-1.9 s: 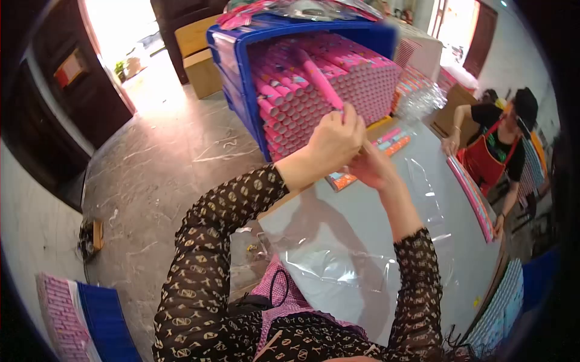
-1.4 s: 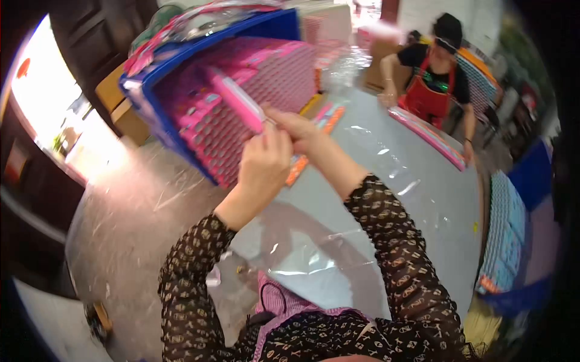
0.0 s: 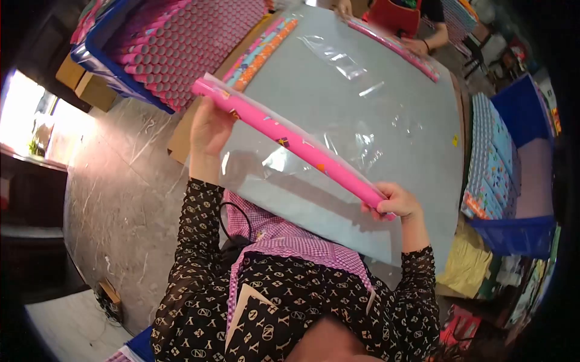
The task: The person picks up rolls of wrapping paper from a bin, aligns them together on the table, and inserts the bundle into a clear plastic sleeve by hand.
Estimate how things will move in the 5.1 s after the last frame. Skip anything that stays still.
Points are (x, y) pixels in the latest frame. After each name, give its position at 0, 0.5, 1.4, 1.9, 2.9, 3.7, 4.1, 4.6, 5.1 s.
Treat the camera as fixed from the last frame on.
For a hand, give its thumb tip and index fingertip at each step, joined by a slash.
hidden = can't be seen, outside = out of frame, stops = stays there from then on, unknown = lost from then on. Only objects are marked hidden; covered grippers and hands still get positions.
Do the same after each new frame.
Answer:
pink wrapping paper roll: (292, 143) (333, 186) (381, 193) (360, 149) (369, 155) (387, 165) (388, 165) (390, 165) (384, 164)
clear plastic sleeve: (304, 156) (304, 156) (304, 156) (304, 156) (272, 102) (261, 110) (285, 101) stops
left hand: (203, 100)/(216, 89) (256, 157)/(261, 142) (312, 178)/(317, 167) (296, 135)/(299, 125) (273, 128)/(271, 116) (253, 101)/(264, 81) (312, 146)/(315, 126) (311, 144)/(313, 138) (309, 145)/(312, 138)
right hand: (377, 208)/(365, 199) (400, 227)/(394, 210) (428, 215)/(429, 202) (412, 175)/(412, 161) (343, 156)/(345, 145) (353, 166)/(356, 159) (350, 162)/(354, 158) (351, 164)/(356, 154) (464, 148)/(463, 146)

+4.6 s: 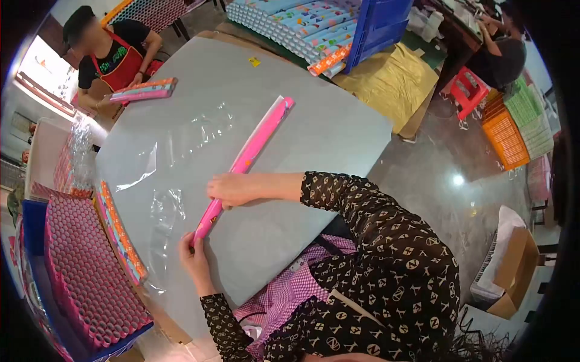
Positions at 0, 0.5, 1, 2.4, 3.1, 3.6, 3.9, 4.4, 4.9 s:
pink wrapping paper roll: (245, 160) (243, 166) (246, 166) (242, 166) (240, 167) (226, 186) stops
light blue wrapping paper roll: hidden hidden hidden (340, 29) (302, 41) (217, 118) (237, 169) (278, 195) (259, 181)
right hand: (228, 207)/(219, 199) (250, 64)/(250, 62) (293, 21)/(312, 25) (334, 25)/(333, 27) (297, 79)/(290, 72) (289, 151)/(279, 133) (334, 160)/(317, 143) (353, 154)/(334, 148) (314, 128)/(301, 119)

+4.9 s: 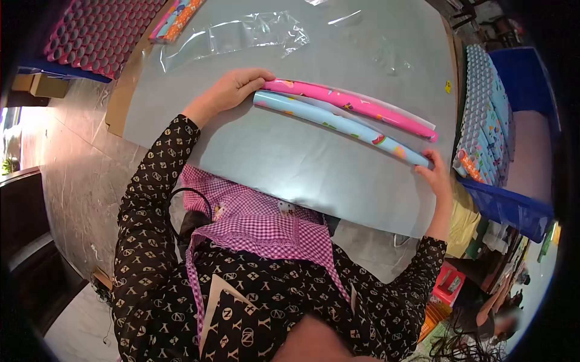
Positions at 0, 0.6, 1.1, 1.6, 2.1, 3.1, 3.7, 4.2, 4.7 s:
light blue wrapping paper roll: (344, 125) (344, 119) (354, 118) (356, 120) (346, 117) (357, 120) stops
left hand: (263, 83)/(272, 76) (266, 110)/(274, 81) (264, 109)/(271, 82) (262, 107)/(268, 80) (265, 107)/(272, 81) (258, 103)/(269, 79) stops
right hand: (417, 170)/(420, 154) (418, 154)/(423, 141) (418, 149)/(428, 136) (419, 149)/(436, 128) (405, 141)/(420, 107) (449, 154)/(449, 147) (476, 162)/(467, 160) (476, 159)/(473, 155) (478, 164)/(479, 156)

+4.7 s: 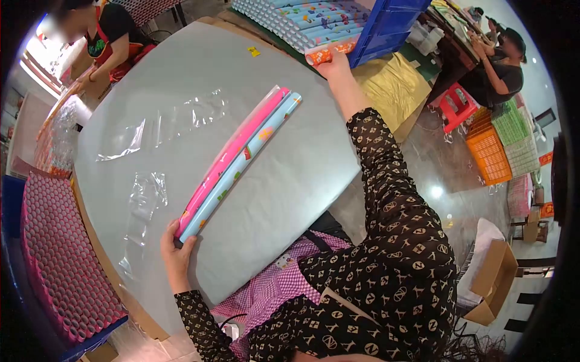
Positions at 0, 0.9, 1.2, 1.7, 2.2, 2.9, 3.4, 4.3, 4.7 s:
pink wrapping paper roll: (227, 157) (226, 159) (226, 159) (226, 160) (218, 168) (211, 178) (205, 184) (200, 192) (203, 185)
light blue wrapping paper roll: (238, 167) (238, 168) (238, 166) (236, 170) (230, 176) (222, 185) (216, 192) (209, 200) (213, 193)
orange wrapping paper roll: (333, 52) (336, 55) (337, 55) (313, 38) (268, 117) (252, 200) (232, 201) (224, 200) (227, 197)
left hand: (192, 237)/(177, 223) (192, 237)/(176, 222) (190, 237)/(175, 222) (193, 238)/(178, 223) (194, 239)/(179, 224) (195, 236)/(179, 220) (195, 238)/(180, 221) (202, 249)/(180, 224) (213, 252)/(180, 221)
right hand: (331, 47)/(325, 43) (321, 41)/(314, 47) (316, 51)/(321, 47) (285, 59)/(284, 58) (265, 167)/(259, 158) (239, 226)/(241, 231) (211, 228)/(215, 232) (203, 224)/(209, 230) (201, 225)/(209, 231)

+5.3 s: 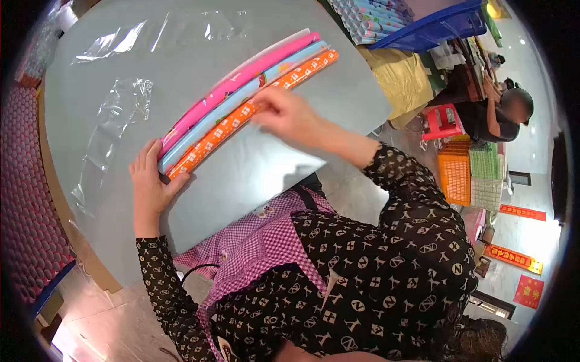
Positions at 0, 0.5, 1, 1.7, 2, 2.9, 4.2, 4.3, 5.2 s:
pink wrapping paper roll: (231, 86) (227, 87) (222, 93) (221, 94) (222, 92) (241, 85) (254, 81) (254, 81) (235, 93)
light blue wrapping paper roll: (238, 99) (235, 100) (230, 106) (229, 106) (230, 104) (248, 98) (262, 91) (263, 91) (242, 103)
orange wrapping paper roll: (248, 110) (244, 113) (239, 117) (238, 118) (238, 117) (255, 110) (271, 103) (271, 103) (249, 117)
left hand: (186, 174)/(159, 140) (187, 175)/(159, 141) (184, 175)/(156, 144) (197, 189)/(157, 143) (197, 185)/(157, 142) (191, 179)/(161, 145) (186, 153)/(167, 136) (184, 153)/(166, 136) (91, 88)/(89, 96)
right hand: (254, 124)/(253, 108) (307, 78)/(294, 35) (267, 115)/(209, 88) (257, 117)/(213, 85) (256, 118)/(212, 87) (235, 142)/(195, 111) stops

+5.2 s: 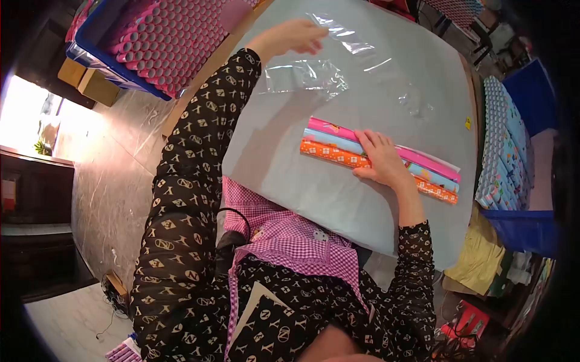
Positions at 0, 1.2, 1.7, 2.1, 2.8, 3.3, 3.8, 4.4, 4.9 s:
pink wrapping paper roll: (388, 148) (385, 146) (385, 147) (384, 146) (385, 148) (387, 148) (395, 151) (402, 154) (400, 154)
light blue wrapping paper roll: (385, 157) (381, 157) (381, 157) (380, 157) (382, 158) (383, 158) (391, 161) (400, 166) (396, 164)
orange wrapping paper roll: (381, 169) (377, 168) (378, 167) (377, 167) (378, 169) (379, 169) (387, 172) (397, 178) (393, 175)
left hand: (324, 45)/(314, 48) (292, 254)/(296, 284) (305, 144)/(306, 116) (306, 156)/(309, 136) (307, 156)/(311, 137) (304, 158)/(303, 132) (320, 168)/(332, 120) (317, 167)/(332, 123) (323, 163)/(334, 119)
right hand: (359, 172)/(358, 131) (359, 169)/(358, 131) (360, 168)/(358, 131) (360, 168)/(358, 129) (360, 170)/(358, 127) (360, 170)/(360, 128) (354, 169)/(356, 129) (343, 177)/(344, 128) (337, 167)/(341, 130)

